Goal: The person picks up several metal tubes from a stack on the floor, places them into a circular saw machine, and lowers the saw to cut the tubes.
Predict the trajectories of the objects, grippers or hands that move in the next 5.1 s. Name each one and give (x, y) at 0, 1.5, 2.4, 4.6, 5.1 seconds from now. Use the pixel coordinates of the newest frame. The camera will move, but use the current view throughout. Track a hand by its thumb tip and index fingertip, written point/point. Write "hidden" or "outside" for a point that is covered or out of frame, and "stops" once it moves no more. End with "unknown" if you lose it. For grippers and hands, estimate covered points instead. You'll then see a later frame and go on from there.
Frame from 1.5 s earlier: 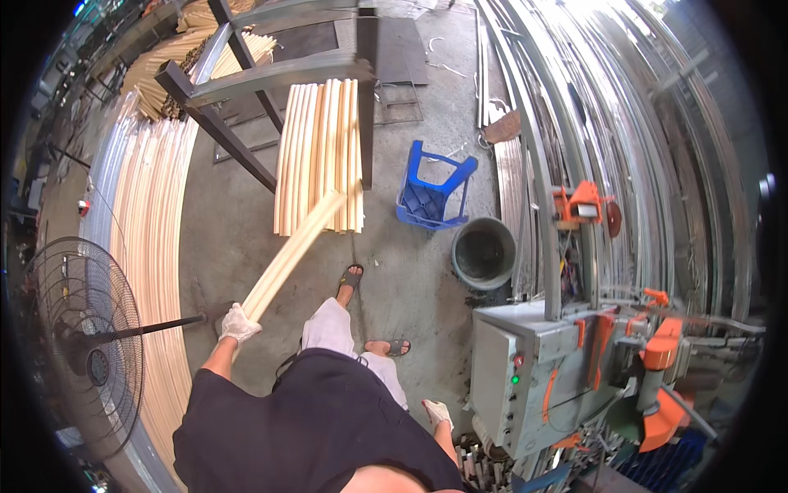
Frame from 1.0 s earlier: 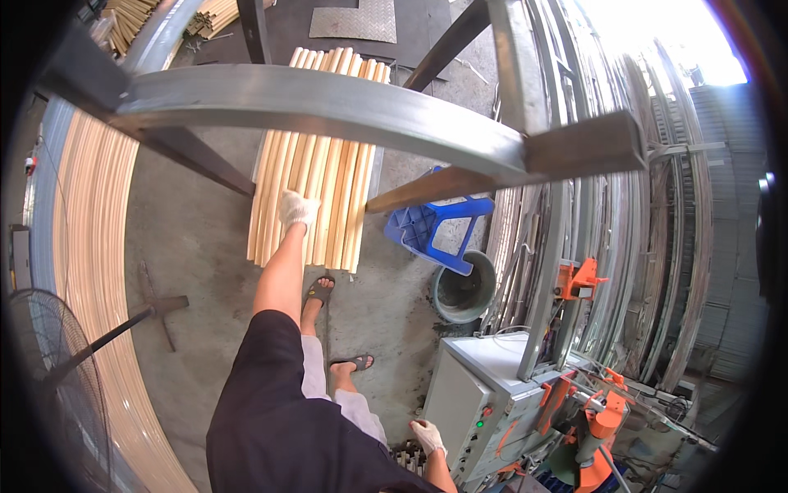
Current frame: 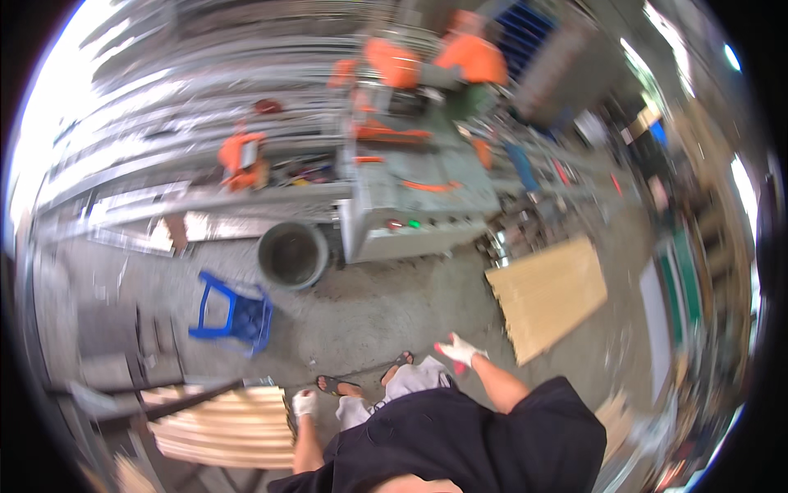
long bundle of beige tubes: hidden (578, 296) (522, 320) (611, 250) (562, 151)
left hand: (312, 389)/(312, 392) (516, 296)/(510, 298) (501, 311)/(492, 314) (616, 288)/(615, 286) (601, 252)/(599, 242)
right hand: (436, 346)/(455, 332) (533, 319)/(525, 317) (505, 336)/(500, 336) (578, 356)/(576, 365) (610, 209)/(621, 200)

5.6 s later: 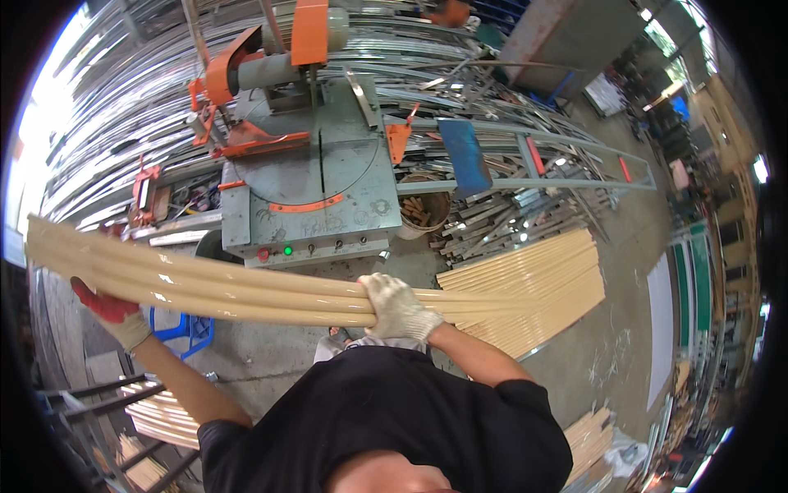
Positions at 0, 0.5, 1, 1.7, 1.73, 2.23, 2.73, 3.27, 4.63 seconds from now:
long bundle of beige tubes: (339, 303) (315, 200) (265, 184) (268, 181) (271, 182) (267, 184) (232, 169) (229, 166) (267, 160)
orange circular saw head with lever: (308, 37) (308, 37) (308, 37) (308, 37) (308, 37) (308, 37) (308, 37) (308, 37) (266, 88)
left hand: (84, 277)/(105, 244) (139, 280)/(147, 276) (157, 225)/(164, 223) (203, 178)/(206, 180) (204, 177)/(208, 179) (194, 177)/(200, 179) (195, 181)/(198, 183) (189, 180)/(194, 180) (186, 287)/(191, 288)
right hand: (369, 318)/(368, 275) (341, 226)/(328, 210) (328, 192)/(314, 173) (330, 176)/(337, 152) (332, 178)/(340, 153) (313, 178)/(324, 152) (317, 244)/(327, 250) (342, 269)/(347, 267) (222, 12)/(214, 36)

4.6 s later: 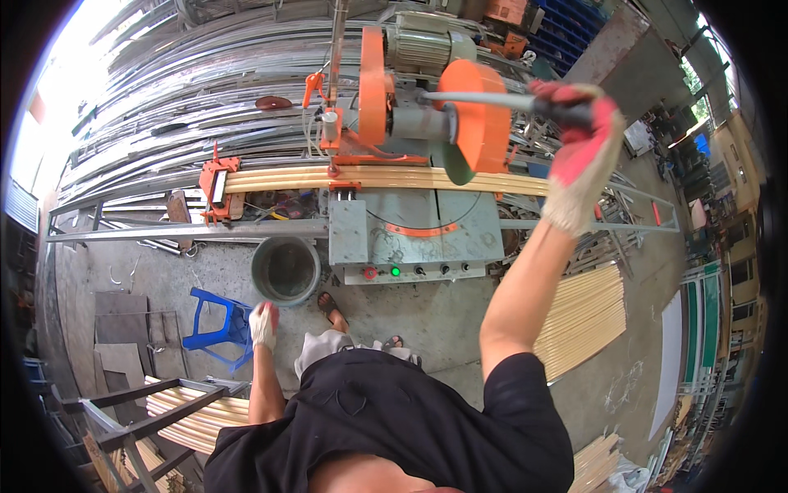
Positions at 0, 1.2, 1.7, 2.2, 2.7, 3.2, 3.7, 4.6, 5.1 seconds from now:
orange circular saw head with lever: (470, 121) (474, 145) (466, 147) (465, 146) (464, 149) (476, 154) (461, 153) (455, 125) (459, 99)
left hand: (269, 302)/(273, 303) (520, 303)/(533, 276) (528, 303)/(533, 284) (527, 307)/(530, 289) (522, 306)/(528, 291) (514, 323)/(524, 305) (505, 331)/(516, 309) (445, 295)/(447, 243) (302, 228)/(298, 206)
right hand: (606, 99)/(562, 93) (499, 281)/(492, 258) (512, 272)/(500, 249) (509, 278)/(498, 254) (505, 278)/(493, 255) (502, 287)/(492, 262) (497, 298)/(487, 272) (568, 210)/(537, 202) unknown

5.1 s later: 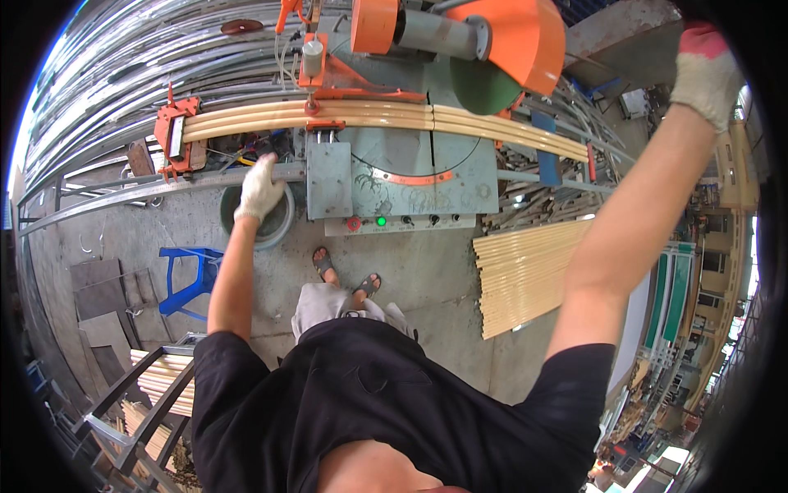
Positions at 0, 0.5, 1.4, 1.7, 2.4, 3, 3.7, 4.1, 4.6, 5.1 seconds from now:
short bundle of beige tubes: (308, 115) (305, 115) (303, 118) (305, 121) (225, 346) (304, 419) (200, 402) (183, 381) (199, 369) hidden
orange circular saw head with lever: (504, 48) (499, 26) stops
left hand: (281, 180)/(276, 154) (267, 127)/(277, 101) (264, 135)/(275, 105) (264, 131)/(272, 113) (227, 350)/(213, 346) (325, 420)/(310, 422) (230, 393)/(233, 403) (202, 367)/(204, 376) (214, 361)/(210, 366) (229, 351)/(226, 347)

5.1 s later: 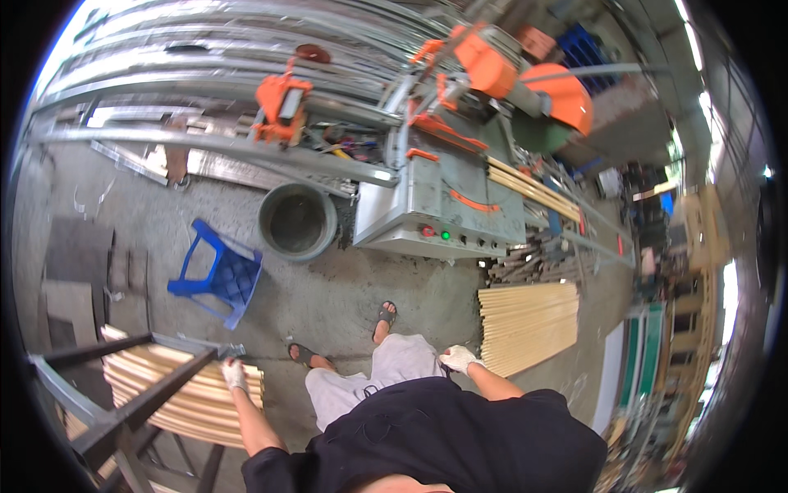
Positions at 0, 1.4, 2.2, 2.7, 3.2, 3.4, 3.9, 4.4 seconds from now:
long bundle of beige tubes: (536, 189) (531, 195) (411, 122) (394, 121) (390, 120) (391, 118) (415, 118) (400, 116)
left hand: (237, 357)/(233, 353) (494, 197)/(495, 184) (339, 130)/(343, 111) (328, 130)/(336, 106) (348, 133)/(352, 106) (344, 131)/(347, 104) (331, 130)/(338, 106) (340, 136)/(351, 107)
right hand: (440, 354)/(445, 357) (471, 348)/(467, 353) (443, 310)/(443, 317) (444, 308)/(443, 313) (442, 295)/(440, 299) (445, 301)/(444, 305) (459, 267)/(459, 272) (458, 251)/(464, 259)

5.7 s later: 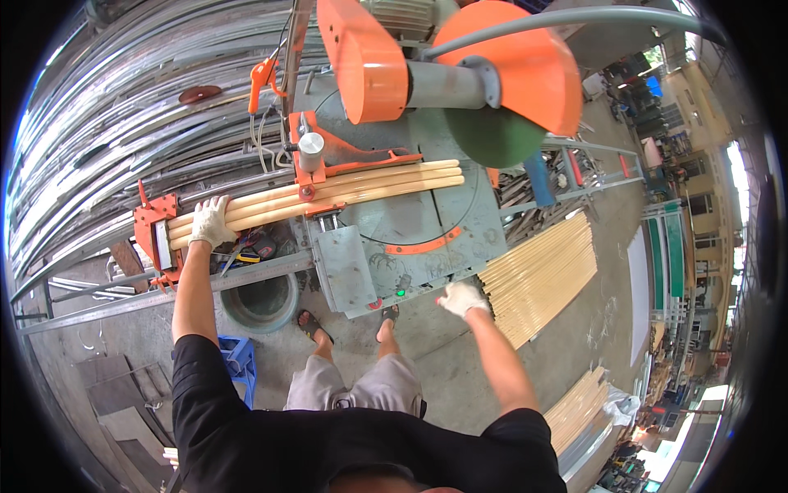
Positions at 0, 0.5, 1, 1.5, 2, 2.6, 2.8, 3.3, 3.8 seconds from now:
long bundle of beige tubes: (314, 197) (327, 212) stops
orange circular saw head with lever: (505, 80) (518, 84) (558, 172) (553, 196) (545, 199) (542, 198) (538, 197) (523, 199) (516, 195)
left hand: (235, 237)/(227, 197) (270, 359)/(239, 343) (373, 377)/(353, 360) (609, 370)/(620, 349) (601, 372)/(612, 361) (592, 373)/(604, 360) (588, 373)/(604, 359) (583, 376)/(595, 364) (573, 378)/(586, 366)

